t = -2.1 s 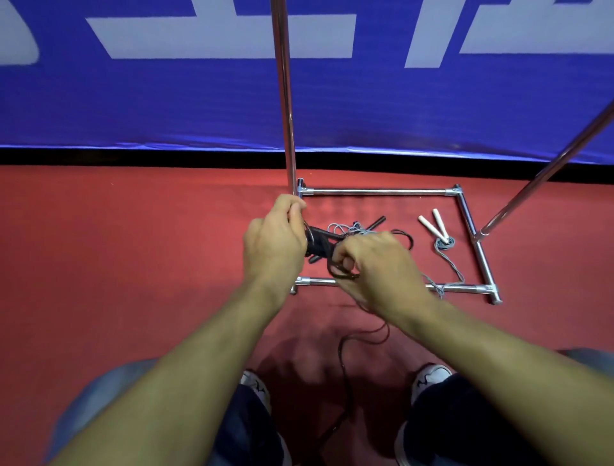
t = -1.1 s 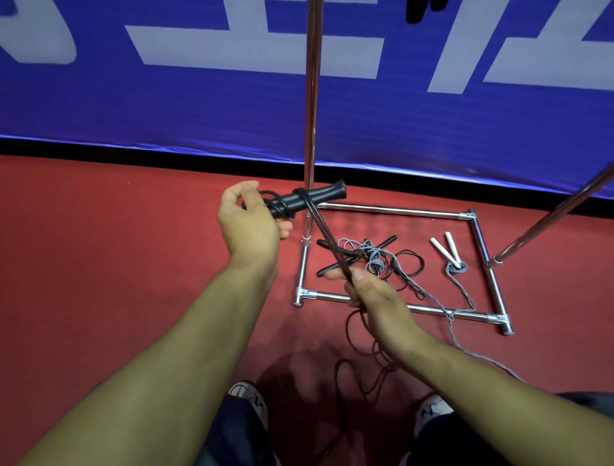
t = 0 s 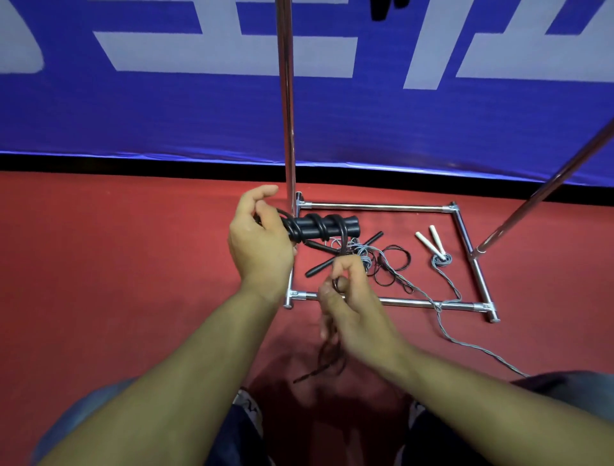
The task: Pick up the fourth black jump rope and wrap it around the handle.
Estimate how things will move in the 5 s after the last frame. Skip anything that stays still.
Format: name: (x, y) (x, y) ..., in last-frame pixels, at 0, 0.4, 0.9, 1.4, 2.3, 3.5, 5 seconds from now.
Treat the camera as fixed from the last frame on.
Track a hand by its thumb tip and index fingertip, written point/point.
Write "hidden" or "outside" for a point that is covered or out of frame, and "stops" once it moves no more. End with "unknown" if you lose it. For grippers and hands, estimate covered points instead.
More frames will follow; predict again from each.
black jump rope: (317, 228) (317, 228) (325, 244) (323, 245) (316, 225) (348, 256) (307, 209)
left hand: (262, 202)/(283, 187) (258, 213)/(279, 196) (278, 215)/(303, 210) (273, 210)/(293, 203) (257, 216)/(278, 202) (317, 222)/(341, 227) (248, 201)/(267, 190)
right hand: (323, 286)/(330, 283) (326, 268)/(319, 286) (374, 248)/(355, 239) (356, 270)/(358, 262) (355, 250)/(339, 244) (373, 243)/(354, 237) (333, 274)/(321, 274)

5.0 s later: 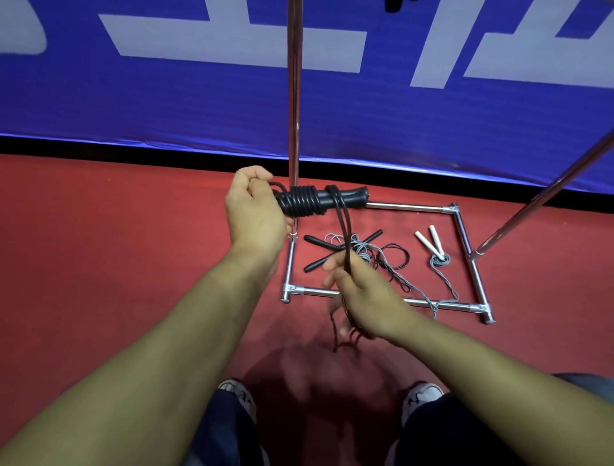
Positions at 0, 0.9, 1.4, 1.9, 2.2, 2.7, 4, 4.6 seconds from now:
black jump rope: (312, 201) (319, 223) (304, 200) (330, 239) (327, 248) (326, 221) (329, 225) (322, 241)
left hand: (253, 190)/(272, 180) (270, 193)/(295, 191) (243, 193)/(261, 182) (282, 205)/(301, 208) (285, 207)/(299, 214) (271, 193)/(290, 193) (277, 200)/(298, 197) (272, 203)/(288, 209)
right hand: (335, 267)/(323, 267) (371, 235)/(367, 233) (357, 236)/(358, 235) (363, 255)/(345, 246) (380, 233)/(373, 229) (340, 253)/(334, 257) (343, 270)/(327, 270) (370, 245)/(366, 242)

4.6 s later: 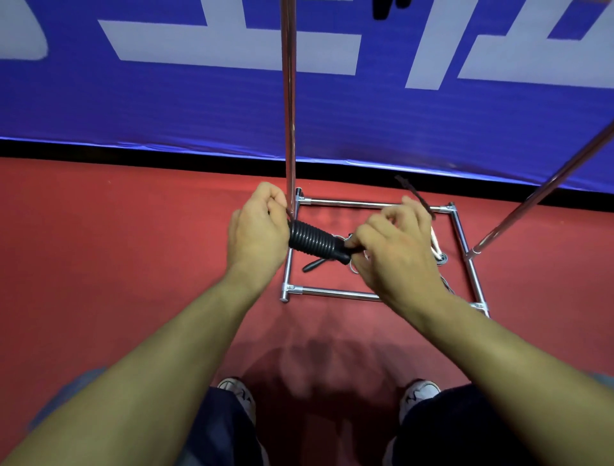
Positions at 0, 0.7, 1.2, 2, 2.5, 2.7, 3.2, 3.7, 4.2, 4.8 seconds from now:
black jump rope: (315, 241) (288, 203) (290, 203) (316, 223) (312, 216) (312, 217) (318, 214) (320, 220) (331, 233) (309, 214)
left hand: (266, 204)/(281, 210) (232, 193)/(252, 178) (235, 190)/(249, 185) (258, 194)/(276, 197) (251, 193)/(269, 195) (252, 194)/(269, 195) (257, 199)/(272, 201) (265, 209)/(280, 197) (279, 226)/(293, 222) (257, 201)/(268, 194)
right hand: (361, 244)/(358, 241) (321, 275)/(311, 277) (329, 273)/(315, 280) (342, 257)/(348, 249) (353, 227)/(329, 245) (346, 242)/(335, 262) (365, 222)/(330, 237) (359, 208)/(332, 234) (362, 217)/(334, 236) (324, 263)/(313, 285)

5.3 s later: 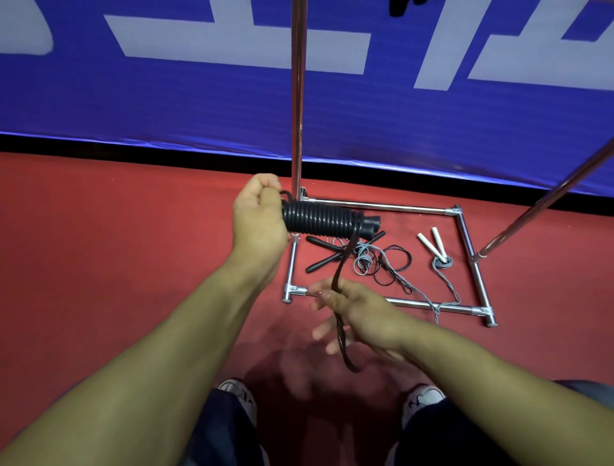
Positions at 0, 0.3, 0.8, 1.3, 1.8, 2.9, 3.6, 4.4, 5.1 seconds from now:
black jump rope: (323, 220) (291, 191) (324, 241) (320, 231) (328, 214) (341, 242) (336, 229) (336, 220) (282, 188)
left hand: (266, 196)/(279, 191) (231, 185)/(244, 180) (283, 208)/(296, 210) (265, 208)/(281, 208) (274, 204)/(287, 203) (291, 215)/(306, 219) (280, 203)/(296, 209) (281, 207)/(297, 208) (226, 185)/(240, 178)
right hand: (319, 291)/(307, 295) (362, 264)/(337, 276) (400, 238)/(385, 224) (359, 255)/(362, 252) (337, 255)/(348, 250) (460, 159)/(425, 180) (365, 266)/(364, 276) (362, 214)/(326, 231) (355, 273)/(342, 277)

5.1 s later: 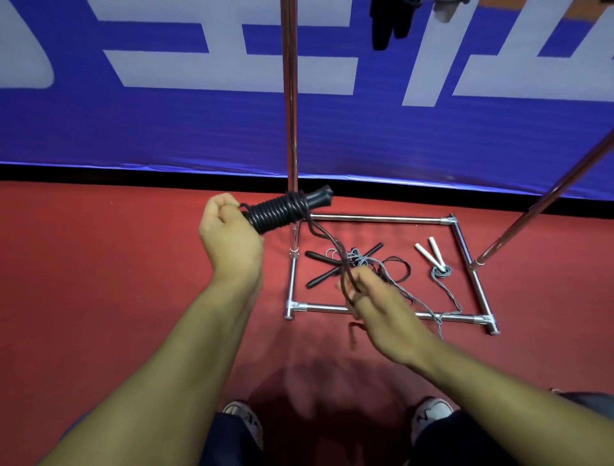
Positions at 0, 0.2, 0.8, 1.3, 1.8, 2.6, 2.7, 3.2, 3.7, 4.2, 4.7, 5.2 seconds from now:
black jump rope: (280, 211) (267, 215) (301, 229) (302, 229) (319, 238) (332, 249) (334, 275) (318, 248) (292, 232) (303, 232) (329, 277) (321, 254)
left hand: (225, 211)/(239, 204) (214, 209)/(232, 195) (247, 219)/(261, 216) (250, 222)/(264, 218) (267, 229)/(281, 225) (285, 226)/(297, 224) (299, 240)/(310, 244) (266, 230)/(281, 230) (237, 225)/(250, 219) (249, 222)/(265, 214) (285, 244)/(297, 250) (268, 235)/(284, 237)
right hand: (354, 291)/(342, 296) (338, 297)/(340, 305) (361, 282)/(342, 284) (348, 269)/(325, 278) (347, 264)/(332, 266) (356, 281)/(340, 279) (375, 257)/(365, 252) (343, 277)/(353, 278) (331, 292)/(318, 291) (330, 299)/(324, 315) (388, 252)/(381, 250) (343, 281)/(353, 289)

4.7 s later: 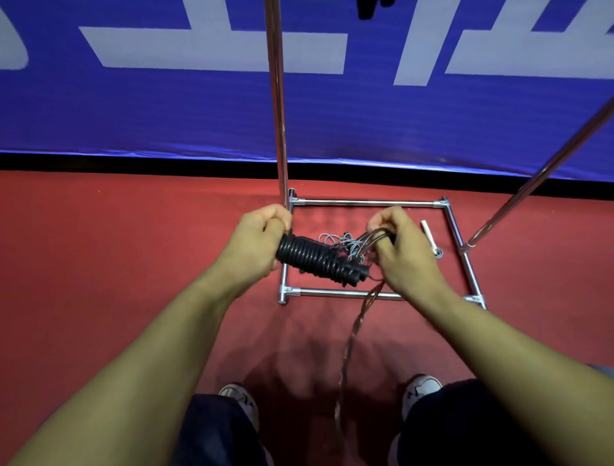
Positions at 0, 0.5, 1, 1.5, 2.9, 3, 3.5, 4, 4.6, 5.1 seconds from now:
black jump rope: (317, 258) (308, 235) (297, 215) (262, 200) (285, 213) (287, 216) (349, 242) (317, 272) (326, 253) (337, 252)
left hand: (272, 226)/(284, 232) (253, 217)/(270, 218) (240, 206)/(253, 201) (204, 198)/(215, 189) (229, 204)/(246, 202) (231, 204)/(248, 202) (304, 213)/(315, 216) (296, 229)/(306, 233) (287, 215)/(301, 220) (296, 215)/(313, 222)
right hand: (377, 233)/(369, 230) (331, 262)/(341, 270) (304, 292)/(286, 315) (313, 291)/(297, 295) (328, 262)/(305, 286) (309, 280)/(290, 297) (318, 282)/(314, 292) (330, 282)/(326, 279) (324, 264)/(327, 290) (322, 295)/(327, 315)

